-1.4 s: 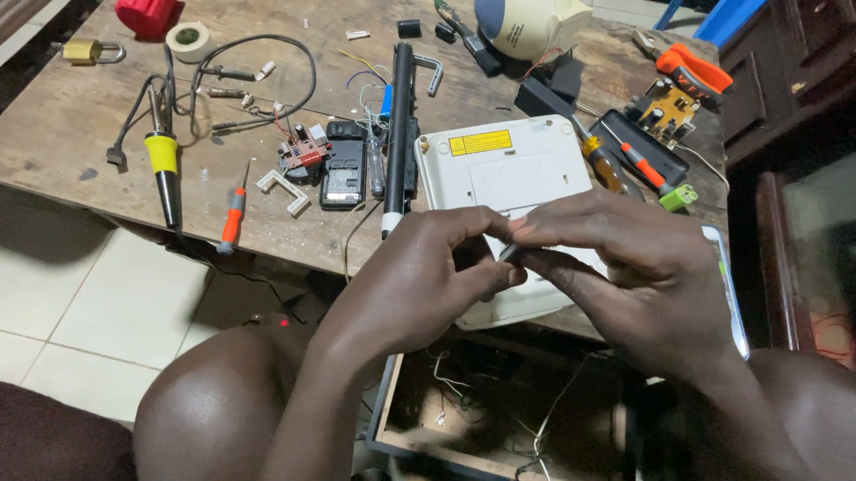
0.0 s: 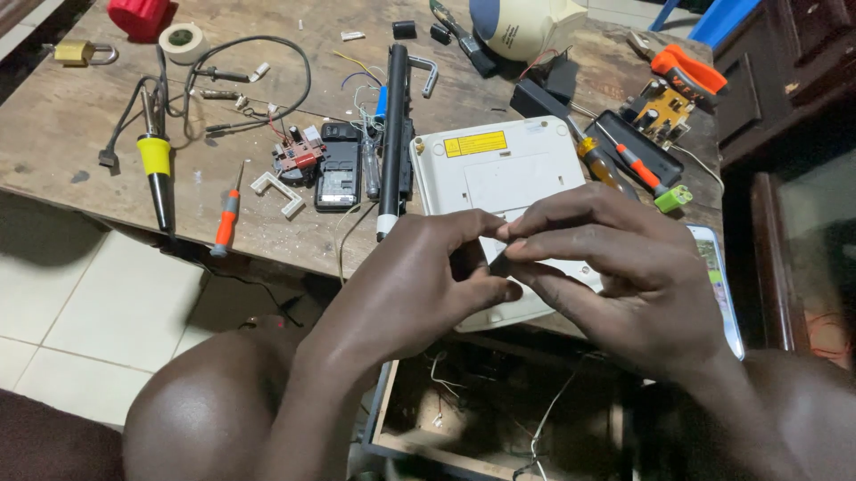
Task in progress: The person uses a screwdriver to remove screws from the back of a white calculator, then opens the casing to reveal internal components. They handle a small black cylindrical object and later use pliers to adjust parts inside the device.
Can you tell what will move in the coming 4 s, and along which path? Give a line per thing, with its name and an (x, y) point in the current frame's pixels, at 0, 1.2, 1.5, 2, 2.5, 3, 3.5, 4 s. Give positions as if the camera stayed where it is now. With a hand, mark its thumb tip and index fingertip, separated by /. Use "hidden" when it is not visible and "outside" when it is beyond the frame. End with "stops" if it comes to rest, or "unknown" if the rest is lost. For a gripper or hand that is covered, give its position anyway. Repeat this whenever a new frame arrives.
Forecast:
black-handled screwdriver: (500, 263) (505, 261) (508, 254) (508, 258) (542, 240) (668, 188) (761, 182) (770, 188)
left hand: (504, 279)/(511, 251) (503, 282)/(516, 238) (503, 288)/(489, 265) (506, 291)/(488, 277) (489, 282)/(501, 270) (560, 265)/(558, 257) (576, 287)/(598, 275) (595, 287)/(615, 273)
right hand: (514, 272)/(508, 248) (529, 272)/(507, 245) (514, 274)/(516, 250) (515, 273)/(524, 243) (558, 243)/(574, 219) (712, 169)/(755, 144) (820, 158)/outside (833, 178)/outside

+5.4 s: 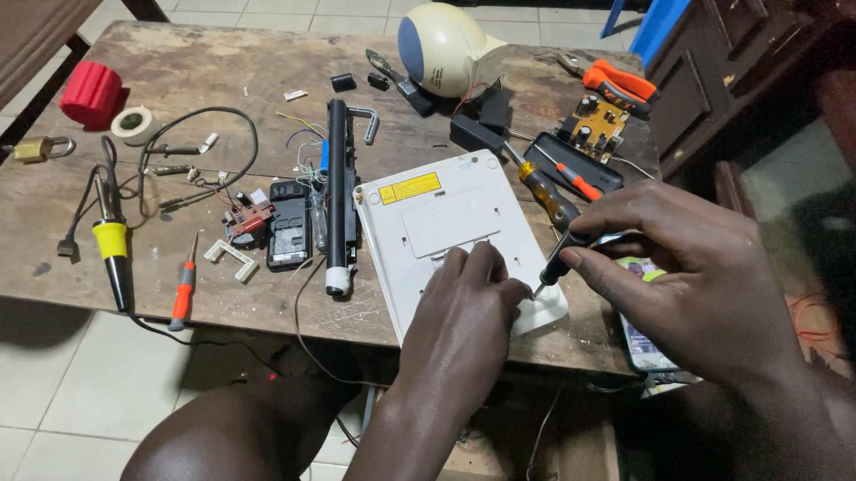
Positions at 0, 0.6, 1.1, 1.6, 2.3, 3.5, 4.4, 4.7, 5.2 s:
black-handled screwdriver: (559, 261) (594, 241) (665, 193) (535, 142) (508, 156) (500, 156) (500, 162) (490, 163) (495, 153)
left hand: (503, 312)/(519, 299) (550, 288)/(543, 280) (554, 262)/(557, 228) (515, 273)/(466, 207) (541, 275)/(488, 193) (534, 273)/(485, 185) (535, 270)/(487, 190) (529, 276)/(483, 164) (487, 175)/(493, 143)
right hand: (564, 255)/(575, 229) (605, 231)/(622, 205) (697, 174)/(725, 144) (549, 141)/(555, 105) (499, 160)/(528, 141) (498, 153)/(519, 136) (495, 151)/(519, 136) (503, 163)/(498, 137) (483, 160)/(492, 109)

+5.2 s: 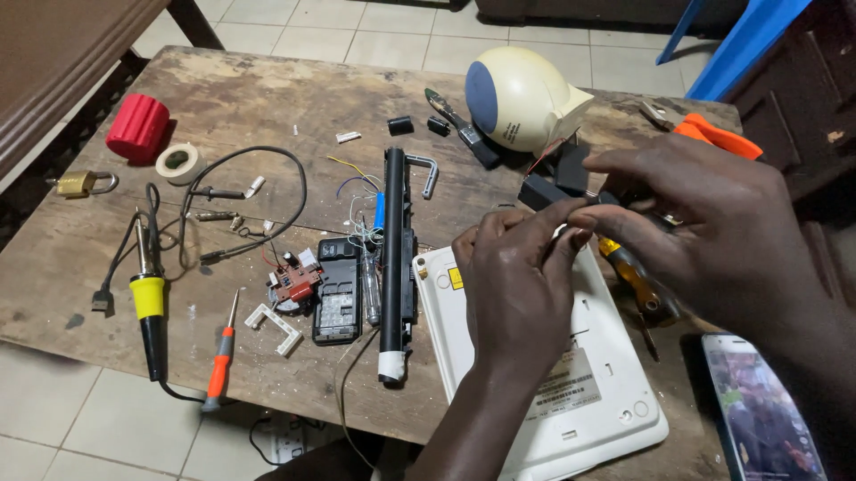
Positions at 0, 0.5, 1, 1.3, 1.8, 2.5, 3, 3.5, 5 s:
black-handled screwdriver: (588, 211) (574, 214) (570, 215) (571, 213) (572, 204) (576, 205) (580, 202) (586, 201) (594, 201)
left hand: (575, 232)/(584, 198) (573, 235)/(558, 176) (575, 237)/(569, 188) (577, 228)/(555, 205) (568, 231)/(559, 196) (583, 221)/(546, 209) (585, 232)/(565, 183) (583, 229)/(568, 203) (574, 238)/(566, 197)
right hand: (577, 220)/(592, 166) (597, 226)/(565, 188) (599, 224)/(567, 186) (573, 227)/(555, 192) (614, 216)/(570, 171) (568, 221)/(580, 185) (575, 216)/(585, 182) (572, 216)/(592, 173) (597, 215)/(580, 171)

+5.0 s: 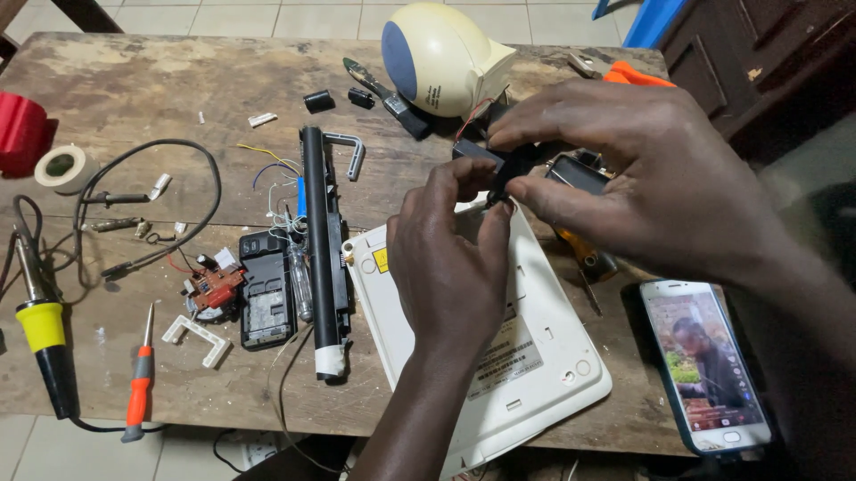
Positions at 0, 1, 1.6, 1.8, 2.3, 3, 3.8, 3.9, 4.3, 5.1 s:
black-handled screwdriver: (514, 170) (547, 143) (625, 107) (561, 124) (364, 147) (392, 186) (375, 220) (366, 230) (361, 220) (380, 219)
left hand: (503, 211)/(489, 169) (497, 220)/(501, 176) (573, 280)/(566, 247) (591, 307)/(547, 226) (667, 305)/(588, 204) (670, 293)/(596, 202) (651, 316)/(574, 221) (652, 318)/(584, 212) (648, 315)/(572, 218) (647, 314)/(563, 234)
right hand: (513, 185)/(492, 139) (569, 121)/(568, 76) (653, 69)/(658, 22) (588, 94)/(591, 38) (374, 137)/(366, 105) (377, 171)/(409, 165) (359, 210)/(393, 209) (357, 218)/(384, 227) (362, 212)/(360, 224) (364, 206)/(377, 186)

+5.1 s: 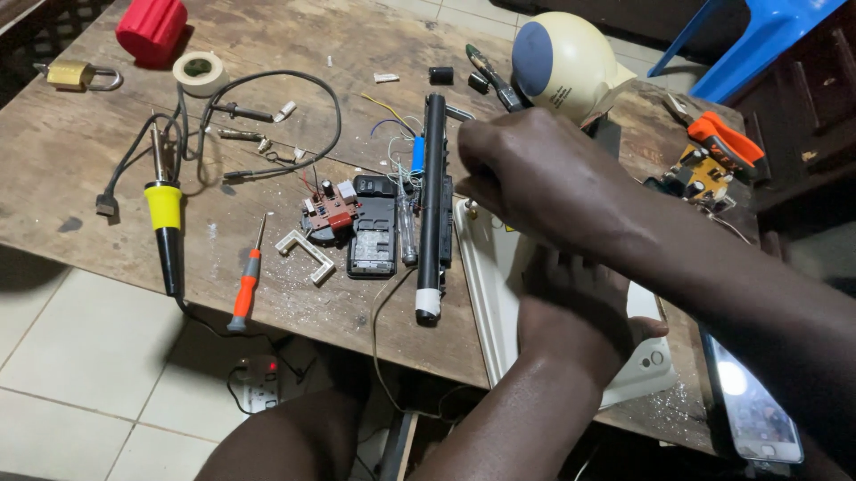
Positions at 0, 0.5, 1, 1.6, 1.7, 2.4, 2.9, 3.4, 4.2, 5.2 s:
black-handled screwdriver: (476, 195) (481, 178) (483, 178) (488, 181) (487, 178) (493, 175) (493, 177) (508, 167) (509, 167) (498, 170)
left hand: (665, 325)/(604, 249) (669, 330)/(611, 243) (670, 330)/(616, 236) (673, 333)/(606, 268) (674, 334)/(606, 268) (677, 332)/(605, 250) (674, 331)/(603, 263) (673, 330)/(620, 245) (673, 332)/(614, 264) (673, 329)/(609, 255)
right hand: (466, 182)/(482, 169) (483, 187)/(470, 166) (483, 195)/(466, 161) (480, 185)/(480, 172) (490, 203)/(473, 162) (489, 206)/(477, 157) (480, 197)/(482, 162) (502, 185)/(491, 153) (479, 193)/(498, 163) (489, 197)/(475, 150)

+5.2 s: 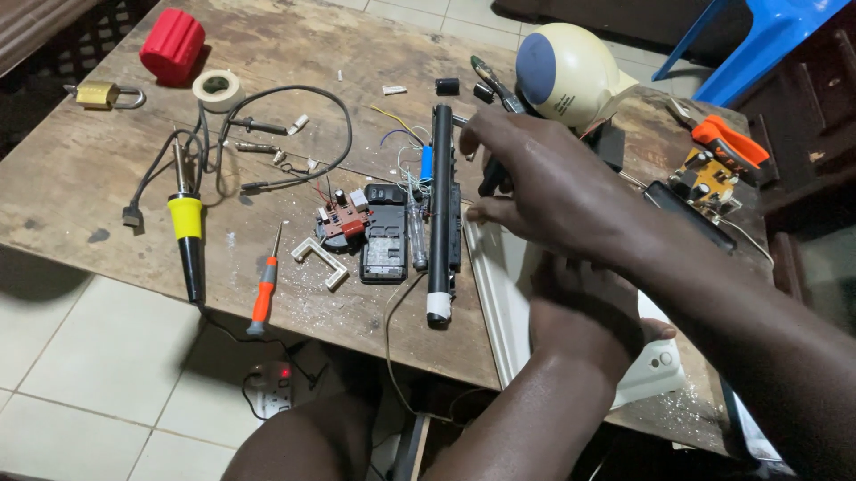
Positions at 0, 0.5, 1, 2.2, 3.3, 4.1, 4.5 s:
black-handled screwdriver: (494, 176) (498, 173) (517, 154) (504, 173) (509, 176) (507, 182) (504, 188)
left hand: (673, 330)/(608, 257) (672, 332)/(615, 236) (673, 326)/(625, 237) (668, 331)/(613, 240) (672, 333)/(610, 245) (680, 336)/(610, 273) (684, 334)/(612, 271)
right hand: (485, 202)/(470, 157) (485, 198)/(481, 160) (482, 180)/(504, 150) (467, 193)/(493, 154) (476, 214)/(495, 169) (492, 204)/(492, 172) (489, 209)/(490, 175)

